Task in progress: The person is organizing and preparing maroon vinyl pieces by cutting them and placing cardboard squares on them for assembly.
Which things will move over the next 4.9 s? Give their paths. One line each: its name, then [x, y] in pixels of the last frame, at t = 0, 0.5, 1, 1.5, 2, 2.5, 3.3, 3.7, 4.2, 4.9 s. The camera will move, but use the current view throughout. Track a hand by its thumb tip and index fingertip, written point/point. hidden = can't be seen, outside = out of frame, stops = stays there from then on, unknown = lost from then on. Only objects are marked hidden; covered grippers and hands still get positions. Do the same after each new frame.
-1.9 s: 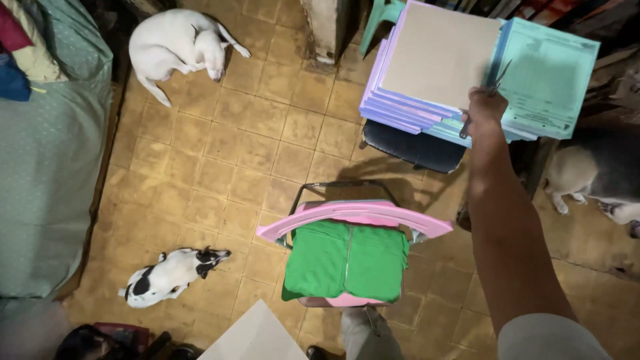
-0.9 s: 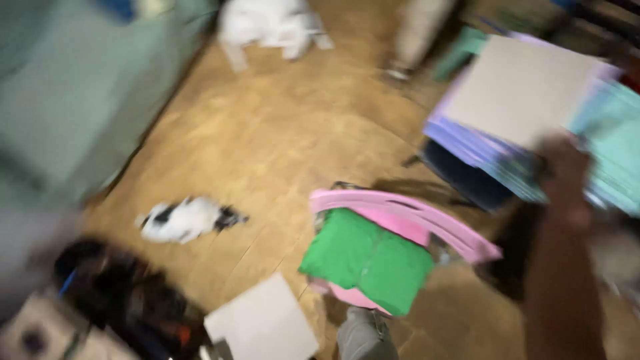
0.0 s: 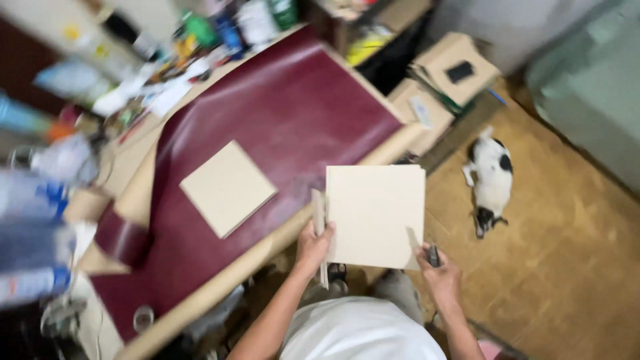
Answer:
black-handled scissors: [430, 253] [393, 146] [392, 63] [387, 57] [420, 78] [430, 105] [436, 105] [439, 98] [387, 59] [393, 60]
beige cardboard square: [375, 216] [339, 147] [347, 61] [343, 54] [370, 85] [381, 111] stops
bundle of cardboard strips: [320, 235] [305, 179] [321, 90] [316, 84] [337, 117] [349, 139] [355, 140] [347, 140] [332, 97] [339, 97]
left hand: [332, 224]/[329, 226] [312, 168]/[302, 167] [331, 83]/[326, 84] [325, 71]/[316, 72] [346, 103]/[341, 106] [356, 126]/[353, 130] [364, 130]/[363, 131] [356, 130]/[357, 131] [338, 91]/[336, 85] [342, 91]/[336, 85]
right hand: [418, 251]/[424, 246] [381, 152]/[385, 150] [387, 69]/[390, 69] [383, 63]/[385, 65] [408, 82]/[415, 91] [426, 112]/[426, 113] [433, 112]/[433, 113] [433, 101]/[434, 105] [382, 63]/[380, 63] [386, 64]/[382, 62]

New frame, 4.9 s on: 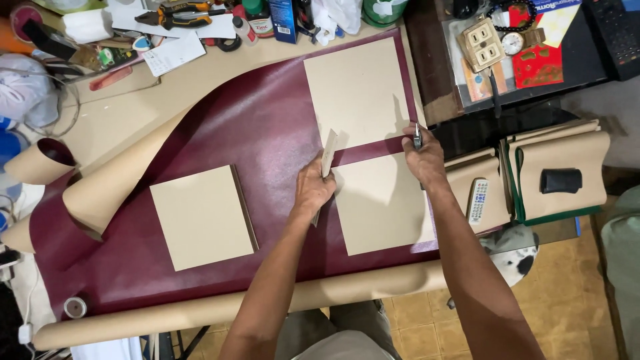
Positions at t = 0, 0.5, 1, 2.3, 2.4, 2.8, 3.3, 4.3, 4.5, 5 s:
black-handled scissors: [417, 138] [465, 180] [418, 152] [461, 178] [461, 198] [456, 220] [452, 216] [426, 235] [458, 199] [436, 157]
bundle of cardboard strips: [324, 175] [314, 176] [320, 170] [312, 191] [316, 208] [326, 234] [328, 235] [302, 234] [271, 205] [317, 181]
narrow cardboard strip: hidden hidden hidden hidden hidden hidden hidden [365, 237] [394, 176] [370, 152]
left hand: [330, 173]/[328, 152] [322, 173]/[322, 158] [331, 166]/[331, 147] [323, 185]/[327, 180] [326, 200]/[331, 196] [338, 227]/[339, 222] [340, 228]/[341, 224] [314, 219]/[320, 224] [296, 206]/[290, 202] [321, 183]/[320, 171]
right hand: [405, 140]/[403, 132] [437, 175]/[437, 168] [409, 154]/[410, 143] [440, 172]/[444, 165] [444, 193]/[448, 186] [434, 221]/[437, 212] [438, 217]/[441, 213] [412, 223]/[412, 216] [443, 178]/[446, 179] [418, 150]/[424, 146]

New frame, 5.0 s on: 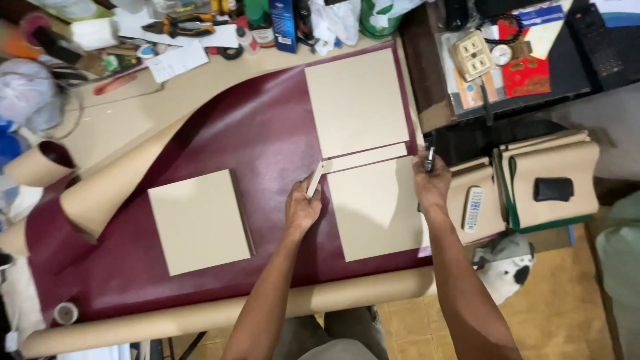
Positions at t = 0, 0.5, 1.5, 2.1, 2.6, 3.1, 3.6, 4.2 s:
black-handled scissors: [429, 162] [428, 163] [426, 167] [427, 166] [426, 164] [454, 206] [446, 218] [453, 219]
bundle of cardboard strips: [313, 184] [323, 183] [324, 183] [324, 182] [324, 183] [314, 226] [323, 237] [323, 240]
left hand: [317, 186]/[316, 174] [324, 188]/[325, 171] [323, 191]/[327, 175] [322, 190]/[326, 184] [322, 190]/[325, 171] [324, 220]/[328, 216] [336, 234]/[337, 229] [337, 239]/[337, 235]
right hand: [412, 155]/[418, 151] [414, 159]/[413, 150] [415, 161]/[413, 152] [415, 161]/[414, 153] [416, 159]/[413, 150] [448, 194]/[447, 188] [434, 212]/[434, 207] [433, 221]/[432, 217]

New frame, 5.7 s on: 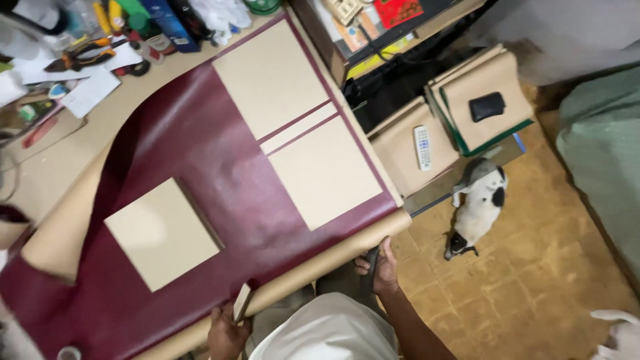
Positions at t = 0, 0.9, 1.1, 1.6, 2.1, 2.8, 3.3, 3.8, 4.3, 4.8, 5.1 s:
black-handled scissors: [372, 265] hidden hidden hidden [327, 255] [380, 340] [372, 295] [404, 226] [401, 189] [365, 115] [355, 111]
bundle of cardboard strips: [241, 304] [196, 346] [207, 327] [209, 318] [211, 309] [203, 354] [194, 307] [268, 235] [288, 225] [260, 178] [257, 177]
maroon vinyl sheet with rolled end: [198, 193] [210, 190] [211, 208] [204, 215] [207, 195] [204, 186] stops
left hand: [249, 317]/[237, 304] [168, 346]/[183, 333] [179, 321]/[192, 314] [204, 293]/[211, 292] [193, 299]/[201, 299] [211, 359]/[211, 358] [195, 321]/[196, 323] [275, 240]/[277, 240] [287, 231]/[289, 224] [265, 180]/[258, 153] [264, 176]/[257, 147]

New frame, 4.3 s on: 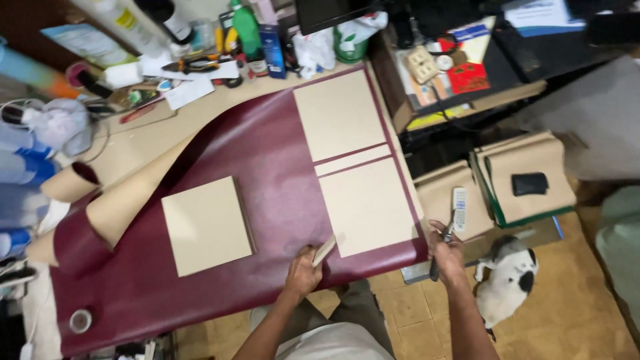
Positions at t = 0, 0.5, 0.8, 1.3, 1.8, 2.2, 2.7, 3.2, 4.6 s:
black-handled scissors: [442, 245] [418, 169] [410, 163] [404, 161] [405, 161] [405, 161] [422, 186] [424, 192] [423, 192]
bundle of cardboard strips: [322, 253] [308, 202] [305, 201] [304, 197] [306, 197] [306, 197] [309, 232] stops
left hand: [319, 258]/[322, 253] [312, 205]/[312, 179] [312, 201]/[312, 174] [311, 199]/[313, 170] [312, 198]/[314, 170] [313, 198]/[315, 169] [321, 227]/[323, 206] [332, 232]/[328, 208] [330, 232]/[326, 207]
right hand: [433, 233]/[431, 222] [403, 168]/[402, 160] [397, 164]/[392, 152] [393, 161]/[387, 149] [395, 162]/[388, 150] [393, 163]/[389, 151] [407, 182]/[404, 173] [418, 182]/[418, 178] [414, 184]/[417, 190]

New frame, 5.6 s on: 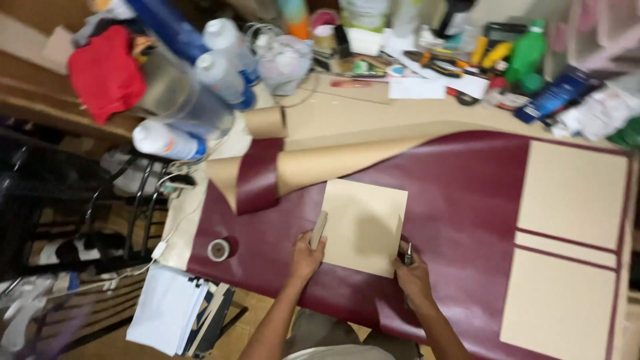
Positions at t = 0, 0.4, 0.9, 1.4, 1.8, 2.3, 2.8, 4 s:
black-handled scissors: [408, 262] [337, 244] [304, 230] [312, 231] [472, 232] [512, 225] [637, 277] [622, 252]
beige cardboard square: [573, 194] [573, 194] [573, 194] [573, 194] [573, 194] [573, 194] [561, 207] [563, 193]
bundle of cardboard strips: [317, 231] [258, 216] [238, 208] [238, 212] [322, 194] [360, 155] [503, 222] [512, 218]
stack of cardboard squares: [362, 227] [299, 218] [266, 210] [265, 213] [267, 206] stops
beige cardboard square: hidden hidden hidden [279, 211] [421, 197] [447, 171] stops
left hand: [323, 237]/[319, 237] [261, 225]/[256, 224] [234, 219]/[225, 208] [237, 230]/[232, 216] [315, 202]/[322, 184] [354, 167]/[356, 152] [506, 228]/[500, 226] [531, 217]/[525, 210]
right hand: [392, 254]/[394, 238] [320, 239]/[326, 226] [290, 226]/[297, 215] [296, 222]/[302, 222] [454, 222]/[461, 227] [504, 217]/[509, 220] [624, 271]/[627, 269] [610, 249]/[610, 246]

